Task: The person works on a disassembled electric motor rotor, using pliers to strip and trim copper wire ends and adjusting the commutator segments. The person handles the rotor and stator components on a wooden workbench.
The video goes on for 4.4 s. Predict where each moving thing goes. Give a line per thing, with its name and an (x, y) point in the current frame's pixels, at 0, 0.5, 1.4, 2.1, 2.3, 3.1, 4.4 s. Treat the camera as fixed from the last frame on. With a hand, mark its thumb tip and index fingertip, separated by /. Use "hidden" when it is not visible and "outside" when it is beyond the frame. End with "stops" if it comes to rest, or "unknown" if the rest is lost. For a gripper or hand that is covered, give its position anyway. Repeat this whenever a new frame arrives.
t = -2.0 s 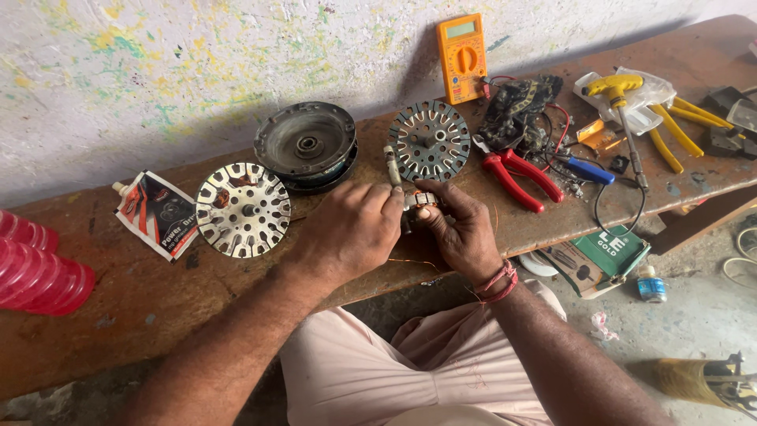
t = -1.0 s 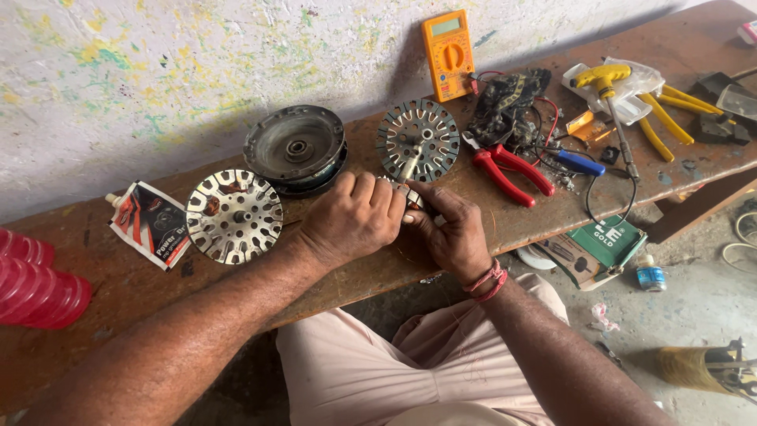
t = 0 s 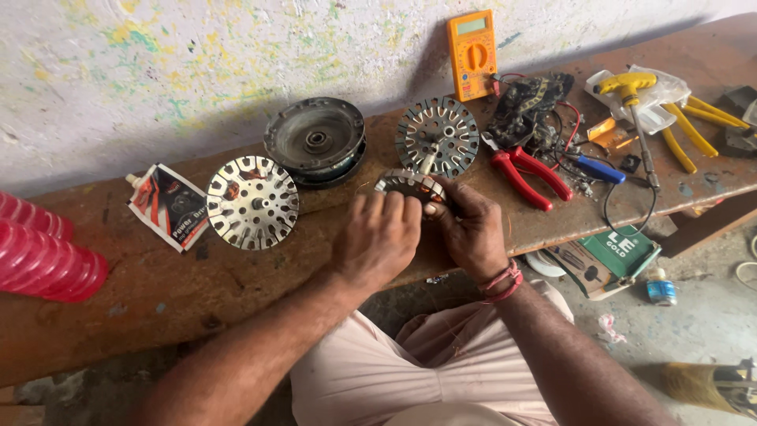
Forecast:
slotted metal motor stator with shaft and copper coils: (410, 191) (407, 199) (395, 203) (390, 204) stops
red-handled cutting pliers: (523, 172) (523, 172) (518, 165) (444, 235) (425, 243) (424, 234) (538, 202)
thin copper wire strand: (417, 250) (399, 252) stops
left hand: (414, 209)/(402, 213) (405, 207)/(403, 181) (390, 195)/(386, 165) (390, 194)/(385, 170) (386, 195)/(385, 170) (385, 201)/(385, 172) (388, 200)/(387, 181)
right hand: (426, 205)/(430, 176) (434, 201)/(442, 171) (542, 178)/(544, 185) (439, 261)/(432, 265) (429, 265)/(424, 265) (417, 254)/(420, 265) (423, 206)/(418, 182)

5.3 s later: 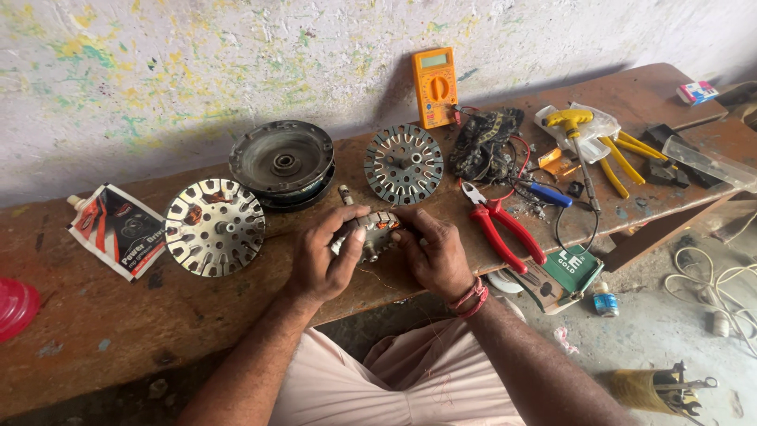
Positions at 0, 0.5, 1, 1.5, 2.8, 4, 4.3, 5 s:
thin copper wire strand: (376, 277) (376, 277) (376, 277) (360, 281) (360, 279) (393, 288) (378, 279) (412, 350)
left hand: (359, 231)/(363, 210) (361, 231)/(364, 211) (364, 232)/(366, 216) (361, 217)/(359, 231) (360, 223)/(351, 228) (402, 305)/(404, 303) (350, 261)/(334, 242) (381, 315)/(359, 323)

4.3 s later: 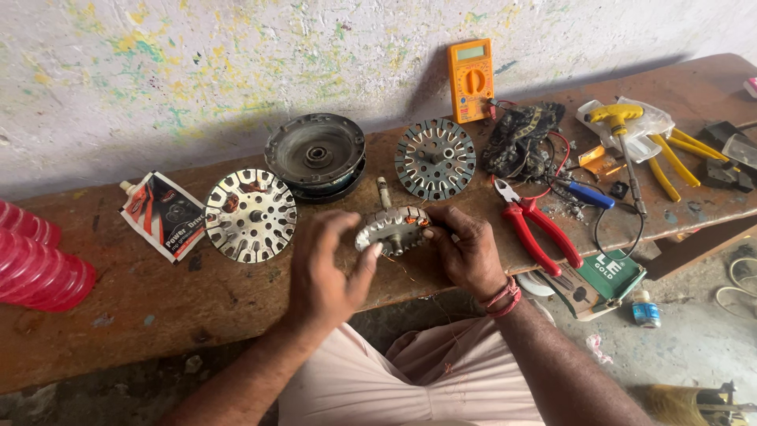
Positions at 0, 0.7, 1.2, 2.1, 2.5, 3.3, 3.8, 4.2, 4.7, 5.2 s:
thin copper wire strand: (405, 272) (436, 345) hidden hidden (490, 224) (416, 226) (410, 219) (391, 268) (425, 295) (425, 295)
left hand: (378, 252)/(363, 233) (406, 308)/(384, 315) (428, 352)/(448, 321) (377, 253)/(389, 238) (396, 242)/(400, 227) (392, 206)/(370, 188) (396, 206)/(401, 196) (389, 228)/(399, 211) (385, 227)/(397, 210) (385, 223)/(395, 203)
right hand: (428, 230)/(424, 213) (425, 229)/(423, 210) (424, 230)/(424, 210) (423, 258)/(416, 209) (422, 246)/(411, 213) (430, 238)/(420, 218) (461, 227)/(440, 211) (446, 309)/(428, 304) (538, 262)/(540, 245) (403, 257)/(389, 227)

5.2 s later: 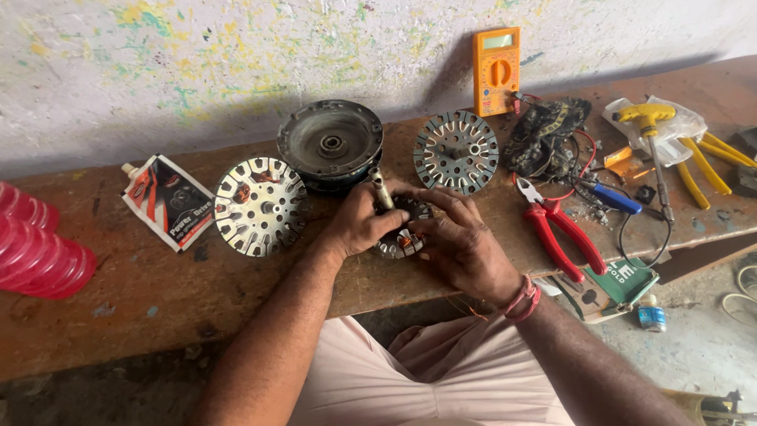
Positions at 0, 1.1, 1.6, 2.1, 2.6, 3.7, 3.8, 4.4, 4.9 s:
slotted metal motor stator with shaft and copper coils: (401, 227) (410, 208) (411, 207) (405, 208) stops
red-handled cutting pliers: (556, 228) (556, 228) (556, 228) (556, 228) (540, 218) (439, 246) (440, 244) (445, 233) (442, 230)
left hand: (403, 219)/(414, 198) (405, 199)/(414, 180) (409, 187)/(412, 180) (404, 191)/(401, 183) (399, 189)/(401, 175) (404, 193)/(407, 168) stops
right hand: (424, 258)/(411, 225) (429, 206)/(429, 178) (428, 208)/(435, 174) (448, 210)/(460, 182) (538, 239)/(555, 230) (439, 254)/(422, 245) (438, 252)/(422, 242) (435, 246)/(432, 237) (432, 247)/(440, 243)

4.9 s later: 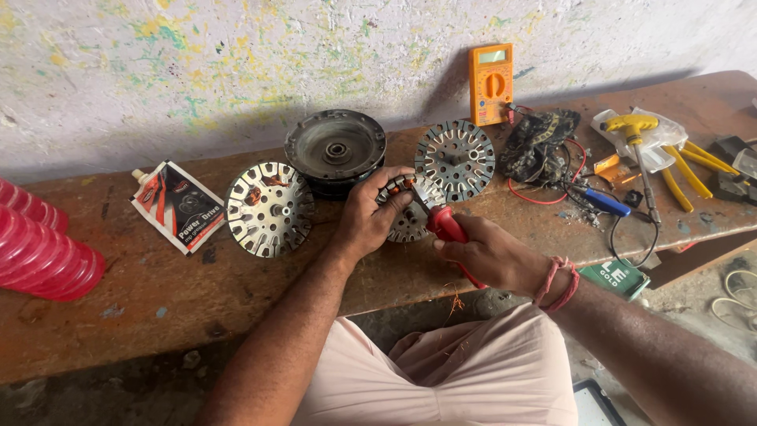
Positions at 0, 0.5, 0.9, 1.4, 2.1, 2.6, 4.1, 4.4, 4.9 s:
red-handled cutting pliers: (447, 232) (446, 225) (448, 229) (451, 230) (466, 233) (463, 238) (460, 239) (459, 231) (534, 232)
right hand: (438, 247)/(444, 244) (439, 250)/(444, 236) (437, 260)/(444, 251) (443, 253)/(454, 237) (463, 231)/(445, 231) (448, 256)/(447, 252) (454, 239)/(449, 241) (453, 247)/(465, 220) (514, 251)/(543, 213)

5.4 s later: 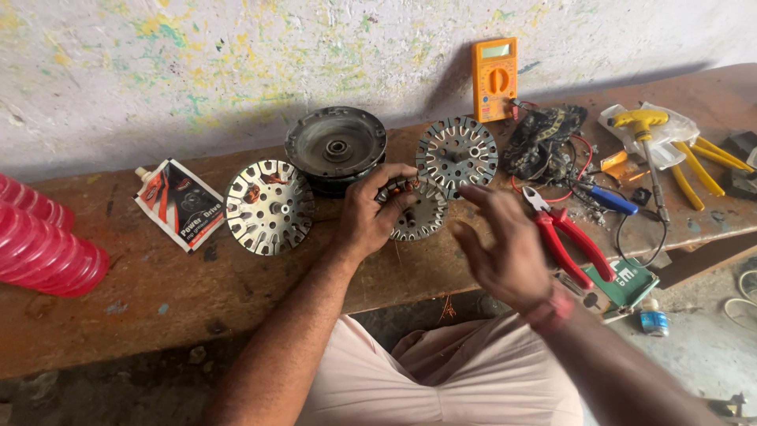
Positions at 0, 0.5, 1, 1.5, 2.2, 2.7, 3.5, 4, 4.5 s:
slotted metal motor stator with shaft and copper coils: (413, 208) (416, 207) (425, 207) (428, 205) (429, 203) (418, 207) stops
left hand: (418, 198)/(414, 172) (418, 192)/(412, 172) (413, 185)/(414, 170) (416, 192)/(416, 168) (404, 191)/(408, 176) (416, 187)/(415, 173) (422, 195)/(418, 179) (417, 192)/(415, 187) (417, 199)/(414, 192)
right hand: (459, 227)/(467, 192) (435, 205)/(436, 180) (438, 206)/(441, 182) (440, 209)/(444, 184) (437, 211)/(438, 183) (440, 206)/(440, 182) (437, 209)/(441, 180) (435, 213)/(441, 179) (433, 215)/(439, 182)

